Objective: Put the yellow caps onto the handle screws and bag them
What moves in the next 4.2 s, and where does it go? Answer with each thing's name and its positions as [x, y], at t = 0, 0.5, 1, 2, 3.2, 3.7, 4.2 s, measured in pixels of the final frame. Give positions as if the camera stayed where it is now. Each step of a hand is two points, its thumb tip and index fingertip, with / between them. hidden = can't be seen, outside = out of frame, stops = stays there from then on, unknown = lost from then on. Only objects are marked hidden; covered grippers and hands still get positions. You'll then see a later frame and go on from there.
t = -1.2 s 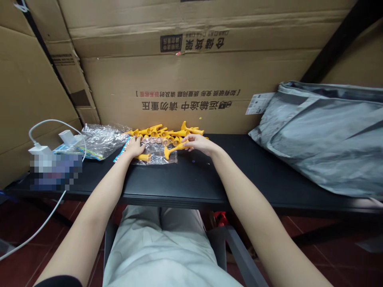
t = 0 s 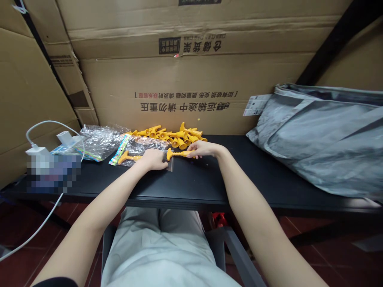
clear plastic bag with colorful header: [142, 151] [137, 151] [144, 152] [155, 160] [161, 158] stops
yellow plastic handle: [179, 154] [176, 153] [171, 150] [158, 152] stops
yellow plastic handle: [130, 158] [127, 159] [130, 159] [140, 165] [152, 163] [148, 163] [149, 162]
left hand: [166, 162]/[161, 161] [163, 159]/[159, 160] [168, 152]/[166, 155] [141, 151]/[136, 151] [149, 147]/[148, 146] [149, 146]/[149, 145] [153, 146]/[152, 146]
right hand: [186, 159]/[189, 156] [181, 158]/[183, 156] [168, 154]/[165, 151] [164, 155]/[163, 152] [164, 151]/[166, 149] [163, 163]/[160, 160] [162, 156]/[160, 152]

